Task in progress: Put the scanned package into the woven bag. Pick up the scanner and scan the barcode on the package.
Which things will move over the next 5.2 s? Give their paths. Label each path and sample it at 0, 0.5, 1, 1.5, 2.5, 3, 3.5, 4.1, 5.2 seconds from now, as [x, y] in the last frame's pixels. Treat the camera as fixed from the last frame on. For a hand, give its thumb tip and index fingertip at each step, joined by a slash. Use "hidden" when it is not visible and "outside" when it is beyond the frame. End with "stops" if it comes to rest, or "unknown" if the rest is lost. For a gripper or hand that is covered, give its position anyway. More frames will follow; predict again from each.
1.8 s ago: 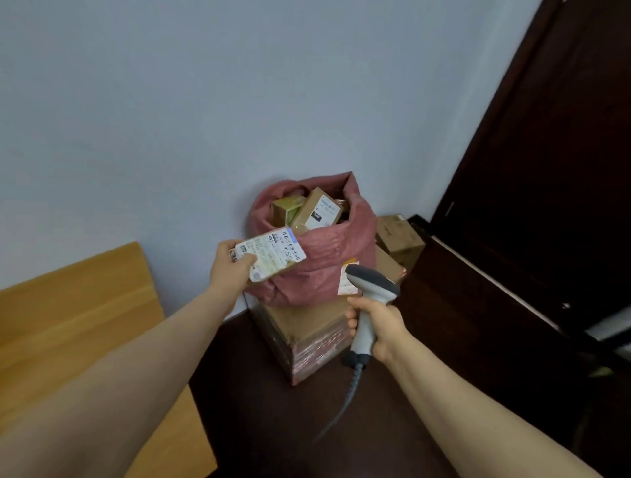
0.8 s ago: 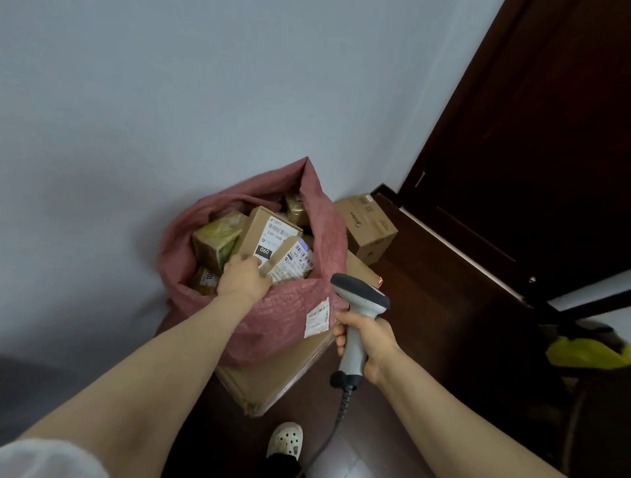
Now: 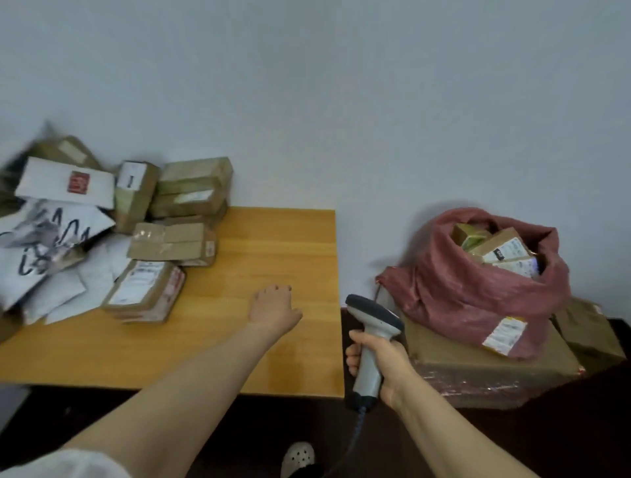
grey handheld barcode scanner: [373, 340] [214, 308] [185, 317] [160, 318] [101, 256] [119, 249] [278, 280] [566, 334] [574, 255]
small cardboard box with red-printed tape: [144, 290] [116, 278] [108, 301] [114, 313] [63, 250] [75, 245] [219, 255] [500, 265] [547, 193]
left hand: [299, 307]/[287, 285] [156, 298]/[98, 283] [150, 332]/[107, 295] [118, 322]/[119, 327] [75, 271]/[65, 246] [90, 266]/[85, 249] [223, 270]/[232, 263] [477, 272]/[466, 257] [532, 185]/[518, 190]
right hand: [347, 339]/[350, 344] [194, 310]/[195, 313] [166, 320]/[168, 320] [134, 322]/[150, 318] [73, 265]/[82, 268] [90, 253]/[100, 259] [252, 276]/[268, 275] [534, 322]/[545, 324] [558, 243]/[568, 258]

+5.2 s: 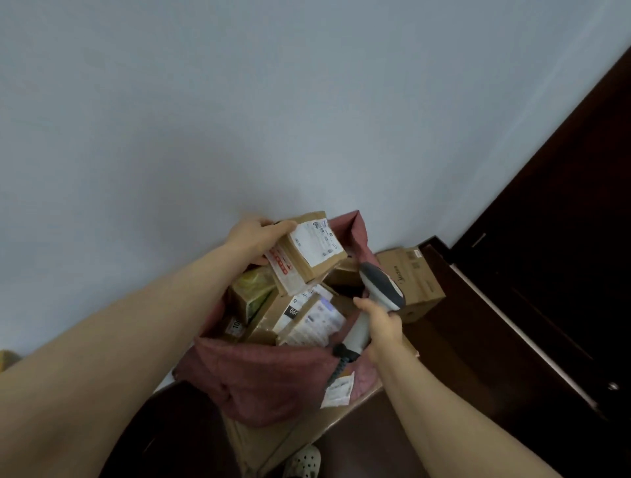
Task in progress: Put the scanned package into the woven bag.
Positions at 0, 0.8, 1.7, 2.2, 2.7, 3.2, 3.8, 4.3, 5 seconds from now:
grey handheld barcode scanner: [373, 307] [423, 325] [394, 346] [378, 350] [393, 357] [408, 328] [419, 320] [417, 350] [413, 347]
pink woven bag: [276, 340] [296, 316] [288, 336] [290, 335] [297, 343] [293, 302] [289, 296] [284, 327] [291, 322]
small cardboard box with red-printed tape: [306, 250] [392, 298] [363, 317] stops
left hand: [293, 221]/[282, 225] [371, 315]/[362, 302] [209, 305]/[208, 306] [250, 285]/[227, 278] [299, 275]/[285, 274] [261, 171]/[262, 198] [236, 166]/[240, 178] [239, 244]/[236, 246] [247, 248]/[230, 231]
right hand: [350, 300]/[369, 307] [393, 322]/[406, 321] [365, 347]/[379, 339] [350, 353]/[369, 343] [367, 354]/[382, 350] [375, 321]/[399, 311] [380, 315]/[399, 306] [385, 335]/[409, 336] [382, 338]/[400, 340]

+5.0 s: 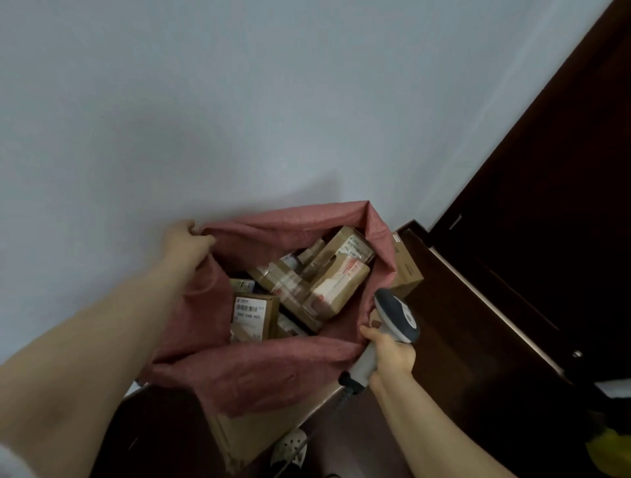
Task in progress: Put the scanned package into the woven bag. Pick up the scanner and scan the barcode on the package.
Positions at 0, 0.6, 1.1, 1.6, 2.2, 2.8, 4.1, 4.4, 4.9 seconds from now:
grey handheld barcode scanner: [385, 333] [387, 344] [390, 429] outside hidden outside hidden hidden hidden
pink woven bag: [271, 313] [280, 315] [272, 297] stops
left hand: [213, 242]/[195, 225] [241, 259]/[222, 200] [218, 359]/[211, 312] outside unknown
right hand: [353, 326]/[372, 327] [360, 337]/[377, 340] [355, 419]/[361, 420] outside unknown

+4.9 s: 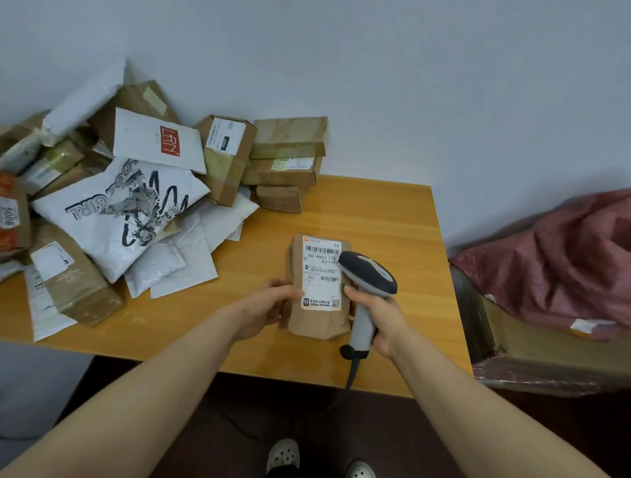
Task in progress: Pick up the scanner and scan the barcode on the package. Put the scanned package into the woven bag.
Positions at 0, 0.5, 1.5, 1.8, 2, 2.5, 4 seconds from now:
grey handheld barcode scanner: [366, 297] [374, 278] [379, 261] [384, 263] [398, 268] outside outside
pink woven bag: [557, 264] [557, 264] [557, 264] [557, 264] [557, 264] [557, 264] [589, 275]
brown cardboard box with white shipping label: [317, 286] [291, 249] [289, 234] [296, 233] [317, 237] [603, 276] outside
left hand: [305, 299]/[293, 289] [287, 272]/[276, 253] [284, 253]/[275, 235] [291, 253]/[280, 234] [309, 254]/[297, 235] [558, 291]/[519, 278] [598, 205]/[595, 181]
right hand: [341, 291]/[346, 289] [341, 283]/[352, 286] [342, 266]/[356, 270] [347, 267]/[361, 271] [363, 267]/[375, 270] [593, 314]/[601, 319] outside

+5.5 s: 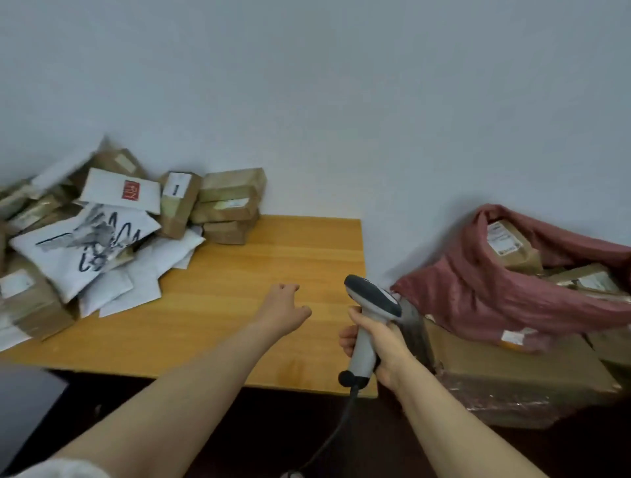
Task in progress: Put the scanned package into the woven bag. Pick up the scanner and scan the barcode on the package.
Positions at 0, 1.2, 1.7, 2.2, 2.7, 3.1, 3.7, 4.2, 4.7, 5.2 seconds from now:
grey handheld barcode scanner: [369, 321] [156, 251] [200, 262] [228, 300] [232, 313] [219, 289] [186, 263] [190, 257] [192, 256] [241, 268]
white envelope with red logo: [121, 190] [108, 188] [161, 206] [181, 294] [195, 303] [193, 270] [161, 233] [164, 224] [162, 223] [198, 229]
left hand: [309, 302]/[297, 279] [82, 195]/[74, 199] [130, 228]/[132, 224] [160, 312]/[165, 302] [194, 298]/[189, 263] [183, 262]/[184, 263] [142, 228]/[145, 228] [148, 226]/[152, 225] [152, 226]/[156, 226] [187, 232]/[193, 231]
right hand: [344, 312]/[346, 316] [139, 252]/[142, 254] [185, 260]/[185, 263] [212, 299]/[213, 301] [215, 314]/[218, 314] [199, 287]/[205, 290] [167, 275]/[171, 270] [170, 265]/[174, 264] [172, 265]/[174, 264] [222, 269]/[226, 268]

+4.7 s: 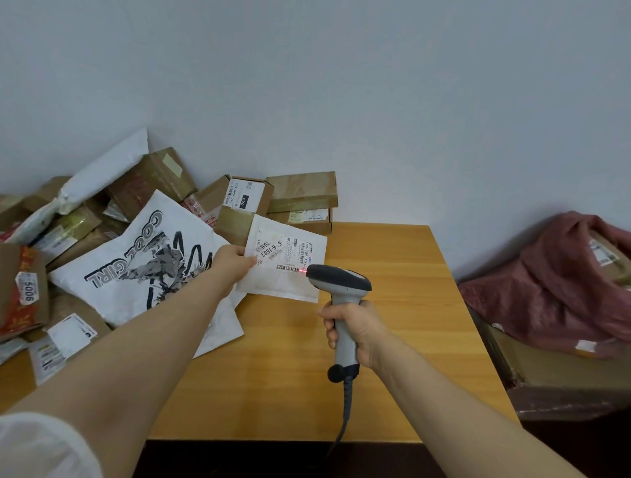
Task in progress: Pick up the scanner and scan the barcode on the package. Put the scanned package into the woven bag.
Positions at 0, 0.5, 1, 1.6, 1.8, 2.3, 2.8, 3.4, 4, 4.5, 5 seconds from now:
grey handheld barcode scanner: [344, 306] [399, 316] outside outside outside outside outside [507, 324] [311, 310] [226, 293] [204, 292]
white envelope with red logo: [283, 258] [331, 262] [578, 285] outside outside outside outside hidden hidden hidden hidden
left hand: [253, 256]/[250, 253] [293, 260]/[294, 258] [482, 284]/[473, 277] outside outside outside outside [418, 321]/[389, 303] [201, 368]/[168, 356] [83, 334]/[33, 334] [178, 307]/[130, 265]
right hand: [317, 317]/[326, 318] [372, 318]/[378, 316] [591, 355]/[601, 358] outside outside outside outside [484, 329]/[488, 332] [291, 326]/[295, 326] [205, 307]/[208, 306] [183, 302]/[185, 302]

